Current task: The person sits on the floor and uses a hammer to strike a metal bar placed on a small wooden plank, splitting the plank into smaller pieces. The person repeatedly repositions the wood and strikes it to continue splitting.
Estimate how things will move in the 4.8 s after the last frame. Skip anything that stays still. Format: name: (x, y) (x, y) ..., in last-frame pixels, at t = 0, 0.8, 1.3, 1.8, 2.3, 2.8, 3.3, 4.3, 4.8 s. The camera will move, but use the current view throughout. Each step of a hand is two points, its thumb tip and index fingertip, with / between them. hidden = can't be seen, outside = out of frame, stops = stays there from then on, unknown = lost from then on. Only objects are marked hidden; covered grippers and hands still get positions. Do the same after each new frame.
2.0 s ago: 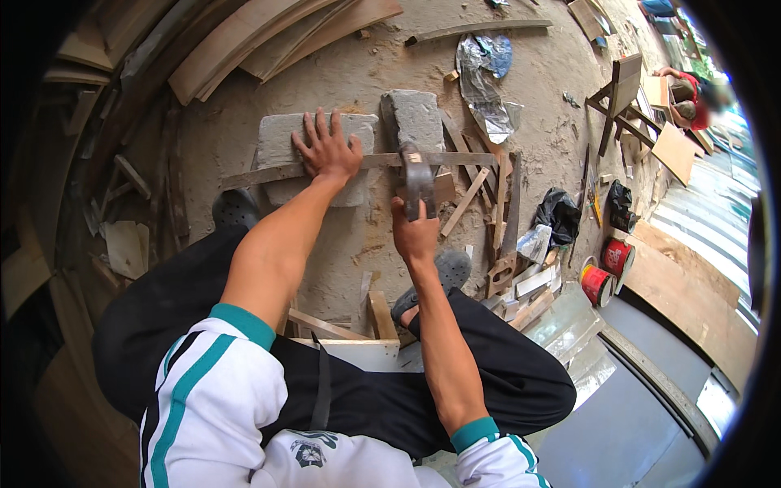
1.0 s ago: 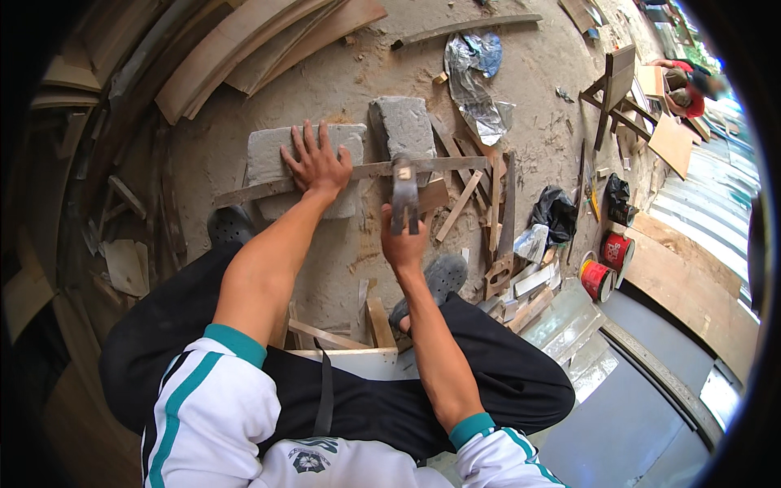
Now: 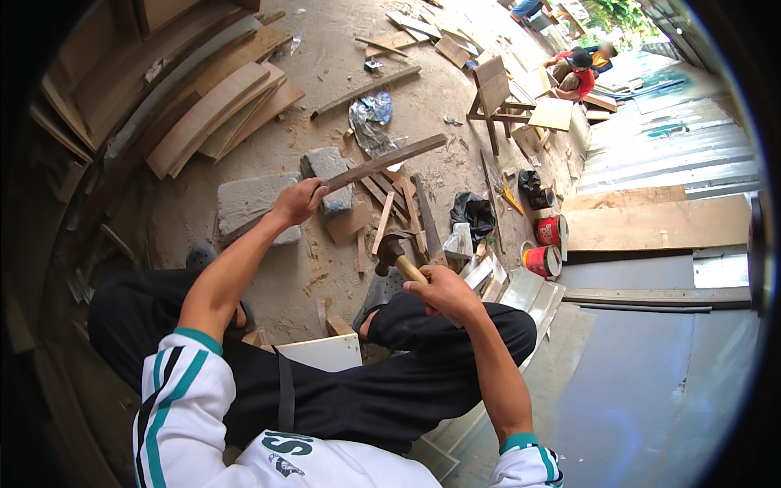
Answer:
claw hammer with wooden handle: (409, 268) (350, 253) (377, 240) (386, 237) (379, 235) (376, 230) (382, 243) (378, 281) (404, 239)
long dark wooden strip: (336, 182) (352, 186) (379, 169) (374, 185) (339, 215) (331, 227) (312, 160) (357, 181) (351, 203)
left hand: (325, 189)/(322, 184) (319, 198)/(317, 192) (328, 198)/(320, 210) (310, 211)/(292, 228) (308, 236)/(295, 257) (330, 229)/(320, 253) (331, 194)/(318, 204) (368, 228)/(357, 231) (370, 240)/(360, 244)
right hand: (405, 284)/(416, 291) (347, 265)/(357, 277) (369, 253)/(374, 265) (376, 253)/(389, 253) (374, 244)/(398, 246) (369, 235)/(389, 254) (375, 249)/(400, 252) (374, 289)/(396, 287) (384, 246)/(393, 253)

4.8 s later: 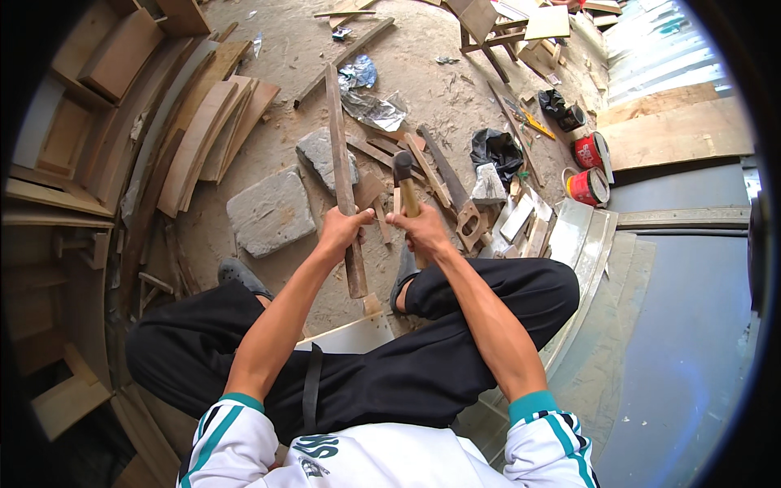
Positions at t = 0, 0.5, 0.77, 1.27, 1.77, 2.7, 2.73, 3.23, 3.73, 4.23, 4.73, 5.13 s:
claw hammer with wooden handle: (410, 201) (428, 168) (464, 143) (467, 161) (446, 157) (371, 157) (369, 154) (393, 174) (396, 183) (401, 185) (389, 193) (388, 201)
long dark wooden strip: (343, 181) (344, 176) (334, 178) (342, 170) (348, 159) (334, 136) (331, 135) (337, 179) (342, 192) (347, 194) (312, 184) (278, 175)
left hand: (373, 212)/(365, 219) (357, 200)/(354, 217) (338, 214)/(327, 230) (332, 220)/(325, 213) (335, 202)/(326, 205) (294, 211)/(285, 202) (295, 211)/(287, 206) (312, 216)/(310, 233) (329, 216)/(326, 236) (333, 213)/(330, 232) (317, 189)/(314, 210) (305, 192)/(305, 203)
right hand: (389, 216)/(402, 220) (411, 190)/(421, 189) (448, 160)/(453, 163) (453, 171)/(454, 176) (442, 171)/(465, 169) (374, 174)/(406, 160) (373, 171)/(405, 158) (387, 185)/(422, 177) (391, 193)/(423, 190) (392, 190)/(424, 193) (379, 192)/(406, 202) (384, 211)/(412, 201)

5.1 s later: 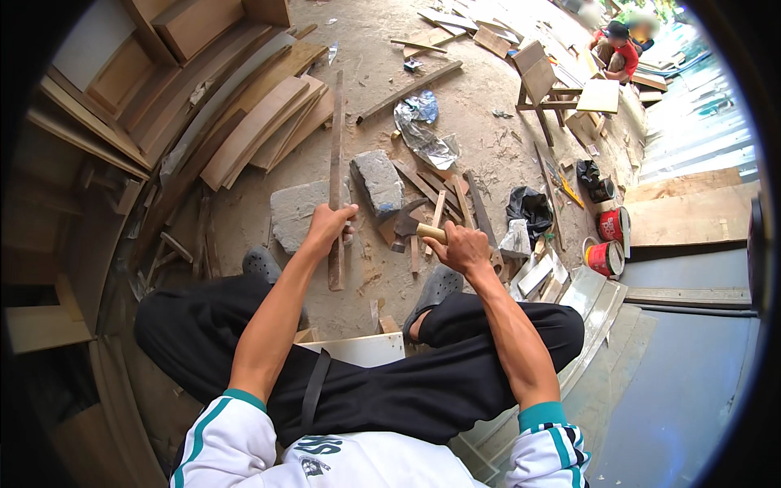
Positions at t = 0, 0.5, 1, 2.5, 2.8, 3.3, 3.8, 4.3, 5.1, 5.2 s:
claw hammer with wooden handle: (430, 232) (412, 245) (407, 258) (450, 213) (480, 209) (502, 184) (480, 190) (462, 206) (421, 163) (416, 161)
long dark wooden strip: (336, 181) (356, 181) (353, 183) (386, 203) (375, 194) (381, 190) (372, 186) (344, 205) (337, 190) (330, 190)
left hand: (358, 204)/(353, 214) (377, 216)/(369, 216) (377, 227)/(366, 228) (400, 231)/(393, 241) (378, 229)/(370, 244) (374, 231)/(359, 230) (376, 219)/(360, 228) (350, 231)/(351, 238) (335, 201)/(344, 210) (331, 199)/(340, 209)
right hand: (425, 240)/(451, 237) (412, 255)/(438, 243) (406, 272)/(430, 257) (441, 229)/(444, 234) (468, 218)/(469, 224) (488, 187)/(489, 193) (472, 203)/(481, 211) (457, 226)/(469, 234) (417, 182)/(433, 189) (414, 181)/(433, 189)

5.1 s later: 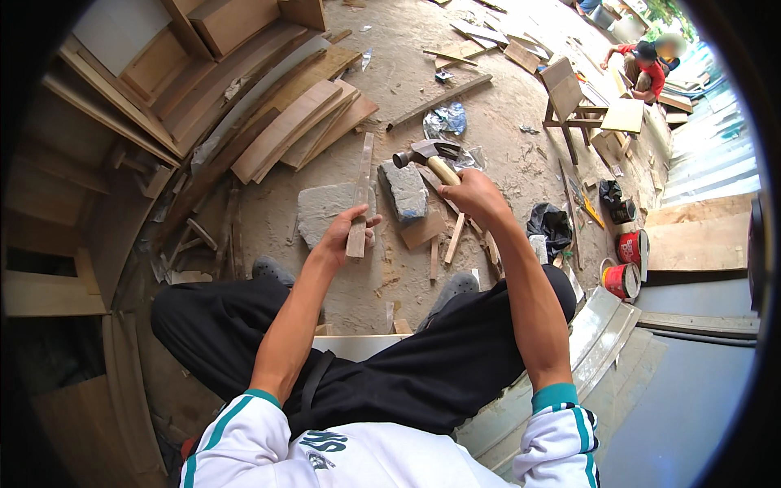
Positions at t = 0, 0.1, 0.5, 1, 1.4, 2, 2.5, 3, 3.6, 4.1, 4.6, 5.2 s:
claw hammer with wooden handle: (444, 172) (439, 170) (435, 198) (444, 231) (468, 253) (440, 248) (356, 241) (341, 230) (395, 200) (426, 197) stops
long dark wooden strip: (362, 193) (356, 192) (381, 199) (417, 192) (450, 217) (418, 203) (303, 192) (221, 230) (232, 220) stops
long grey-brown wooden strip: (439, 100) (439, 100) (439, 100) (439, 100) (439, 100) (439, 100) (439, 100) (439, 100) (439, 100) (439, 100) (436, 99) (421, 116)
left hand: (360, 202)/(368, 212) (356, 200)/(365, 210) (388, 212)/(389, 216) (419, 227)/(417, 218) (428, 244)/(420, 234) (374, 230)/(370, 234) (316, 229)/(303, 226) (229, 278)/(209, 266) (319, 236)/(306, 218) (373, 206)/(366, 192) (395, 136)/(387, 124) (387, 156)/(374, 152)
right hand: (439, 190)/(455, 198) (437, 189)/(454, 198) (412, 212)/(428, 227) (420, 249)/(428, 248) (443, 262)/(450, 264) (422, 261)/(431, 257) (345, 257)/(352, 254) (331, 246)/(339, 244) (390, 209)/(402, 212) (429, 206)/(430, 198) stops

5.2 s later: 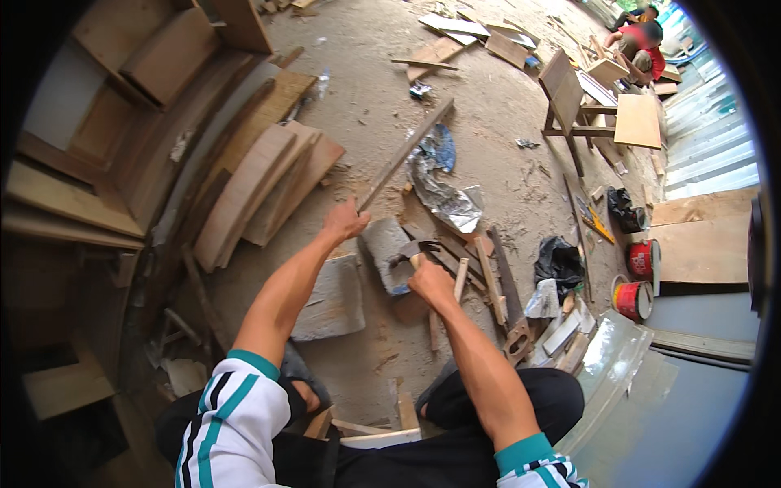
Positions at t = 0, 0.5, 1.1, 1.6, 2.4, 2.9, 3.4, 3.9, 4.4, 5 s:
claw hammer with wooden handle: (415, 261) (422, 255) (423, 301) (411, 338) (418, 344) (412, 347) (414, 335) (401, 306) (402, 312) (362, 313)
long grey-brown wooden strip: (400, 156) (332, 251) (299, 305) (315, 294) (329, 297) (374, 282) (384, 274) (373, 281) stops
left hand: (366, 214)/(350, 209) (300, 295)/(292, 302) (251, 350)/(245, 333) (288, 346)/(274, 332) (311, 330)/(290, 324) (352, 307)/(338, 296) (343, 305)/(335, 278) stops
right hand: (417, 275)/(421, 263) (414, 267)/(423, 258) (419, 312)/(429, 315) (415, 350)/(424, 344) (414, 356)/(422, 354) (406, 357)/(408, 355) (410, 346)/(420, 345) (389, 312)/(399, 316) (393, 318)/(400, 323) (360, 323)/(374, 319)

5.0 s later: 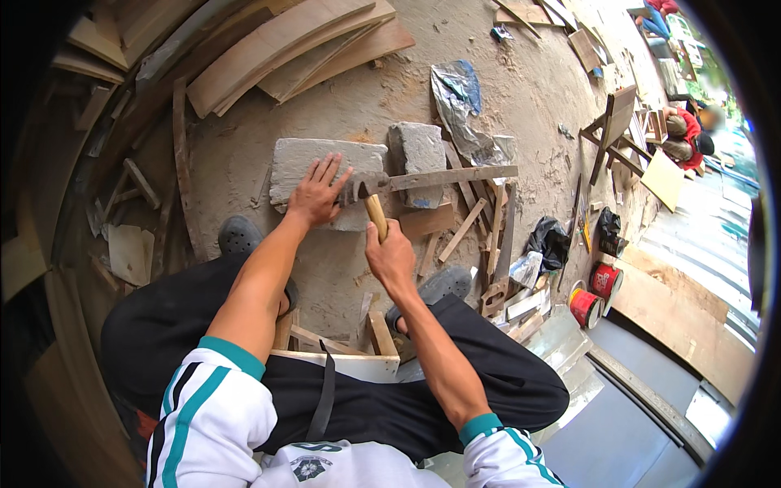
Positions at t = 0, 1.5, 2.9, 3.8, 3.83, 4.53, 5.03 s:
claw hammer with wooden handle: (376, 213) (426, 181) (414, 207) (419, 204) (422, 206) (417, 203) (405, 208)
right hand: (372, 224)/(383, 224) (430, 187)/(421, 206) (406, 210)/(408, 227) (415, 210)/(408, 231) (416, 210)/(408, 232) (412, 208)/(409, 228) (401, 211)/(403, 230)

